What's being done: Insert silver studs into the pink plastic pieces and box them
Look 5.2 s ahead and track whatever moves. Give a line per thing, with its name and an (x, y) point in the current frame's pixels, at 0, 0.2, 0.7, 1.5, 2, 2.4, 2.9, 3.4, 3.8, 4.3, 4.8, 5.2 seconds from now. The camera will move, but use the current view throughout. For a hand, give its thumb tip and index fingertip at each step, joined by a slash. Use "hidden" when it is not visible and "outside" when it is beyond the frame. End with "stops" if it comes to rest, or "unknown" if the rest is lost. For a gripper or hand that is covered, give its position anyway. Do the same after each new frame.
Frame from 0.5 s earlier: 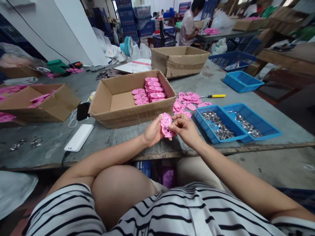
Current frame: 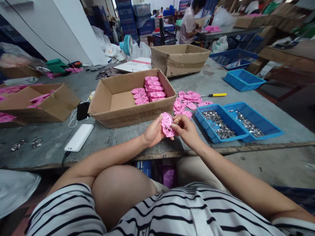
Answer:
pink plastic piece: (167, 125) (167, 124) (167, 125) (167, 126) (166, 125) (165, 124) (162, 125) (163, 123) (162, 122) (161, 120) (164, 120) (164, 120)
left hand: (163, 114)/(175, 117) (164, 113)/(174, 118) (166, 115)/(173, 120) (167, 116)/(172, 119) (176, 128)/(170, 120) (176, 128)/(170, 122) (171, 131)/(167, 123) (173, 128)/(166, 119) (171, 130)/(165, 119) (172, 125)/(165, 117) (160, 109)/(170, 109) (161, 109)/(170, 109)
right hand: (172, 123)/(175, 123) (196, 112)/(196, 111) (212, 126)/(210, 127) (219, 123)/(216, 124) (191, 121)/(190, 123) (173, 126)/(170, 126) (172, 129)/(165, 126) (169, 127)/(172, 129) (171, 126)/(172, 129) (168, 124)/(172, 128) stops

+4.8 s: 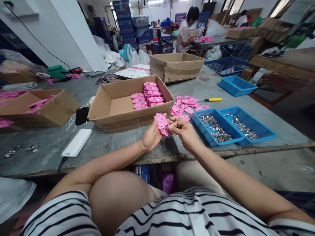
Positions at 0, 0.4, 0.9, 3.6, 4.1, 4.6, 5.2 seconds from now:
left hand: (159, 114)/(168, 114) (159, 114)/(168, 113) (159, 115)/(168, 114) (170, 134)/(168, 123) stops
right hand: (166, 126)/(171, 130) (166, 126)/(171, 131) (168, 127)/(171, 131) (235, 123)/(233, 126) (240, 122)/(237, 123) (230, 110)/(227, 111) (168, 126)/(175, 128)

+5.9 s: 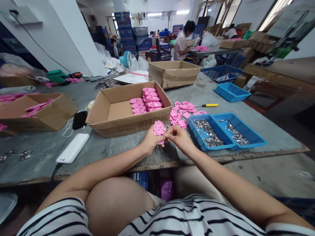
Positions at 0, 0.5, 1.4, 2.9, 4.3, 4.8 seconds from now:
pink plastic piece: (159, 130) (162, 133) (163, 136) (164, 135) (159, 108) (158, 107)
left hand: (169, 137)/(163, 128) (162, 131)/(165, 125) (164, 129)/(166, 128) (170, 140)/(168, 130) (156, 109)/(160, 107) (154, 109)/(155, 107)
right hand: (163, 134)/(167, 137) (165, 130)/(170, 135) (164, 136)/(170, 139) (167, 133)/(168, 137) (185, 147)/(184, 153) (186, 148)/(184, 152)

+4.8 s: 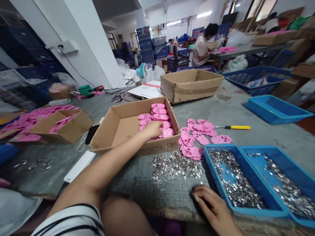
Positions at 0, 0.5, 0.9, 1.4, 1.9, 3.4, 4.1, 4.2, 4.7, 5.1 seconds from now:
pink plastic piece: (192, 152) (192, 152) (192, 152) (192, 152) (192, 152) (198, 161) (172, 156) (174, 158) (176, 166) (179, 167)
left hand: (161, 131)/(162, 128) (161, 128)/(160, 126) (160, 121)/(159, 120) (161, 127)/(169, 122) (173, 163)/(183, 160) (170, 166)/(179, 160) (177, 162)/(176, 159) (177, 163)/(177, 160) (181, 175)/(182, 165) (191, 187)/(185, 169)
right hand: (196, 196)/(194, 200) (195, 197)/(193, 203) (200, 138)/(202, 136) (203, 135)/(204, 134) (209, 146)/(209, 144) (200, 152)/(202, 156) (202, 181)/(202, 179) (207, 184)/(205, 182) (200, 178)/(199, 182) (186, 173)/(193, 180)

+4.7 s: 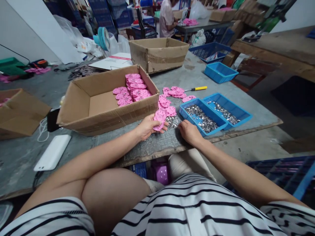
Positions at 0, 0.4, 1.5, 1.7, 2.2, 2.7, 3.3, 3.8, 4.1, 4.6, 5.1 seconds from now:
pink plastic piece: (159, 120) (162, 118) (163, 113) (164, 114) (163, 115) (163, 114) (162, 114) (160, 116) stops
left hand: (164, 124)/(164, 118) (173, 126)/(167, 119) (168, 120)/(168, 103) (169, 122)/(166, 105) (172, 124)/(168, 107) (172, 124)/(168, 107) (163, 120)/(165, 102) (163, 122)/(163, 106) (165, 122)/(162, 110) (162, 121)/(163, 113) (163, 123)/(163, 116)
right hand: (178, 126)/(177, 130) (168, 118)/(174, 124) (172, 114)/(175, 119) (171, 115)/(175, 121) (168, 116)/(172, 121) (170, 117)/(173, 122) (172, 115)/(174, 116) (199, 117)/(198, 116) (193, 116)/(192, 114) (191, 117)/(191, 116) (194, 116)/(192, 115)

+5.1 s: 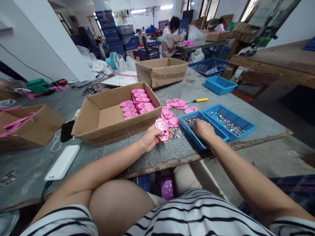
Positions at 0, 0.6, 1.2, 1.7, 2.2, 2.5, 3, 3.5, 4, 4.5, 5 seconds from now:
left hand: (165, 134)/(166, 127) (165, 135)/(165, 127) (165, 129)/(166, 124) (165, 122)/(172, 123) (164, 123)/(172, 124) (169, 132)/(167, 125) (167, 132)/(168, 125) (167, 133)/(168, 126) (175, 135)/(167, 127) (170, 133)/(164, 124) (169, 132)/(163, 125)
right hand: (196, 127)/(195, 126) (195, 124)/(195, 125) (177, 123)/(183, 125) (168, 131)/(172, 135) (168, 131)/(171, 132) (176, 124)/(180, 125) (170, 134)/(171, 136) (171, 133)/(173, 136) (174, 133)/(173, 135) (167, 131)/(171, 133) (167, 128)/(172, 132)

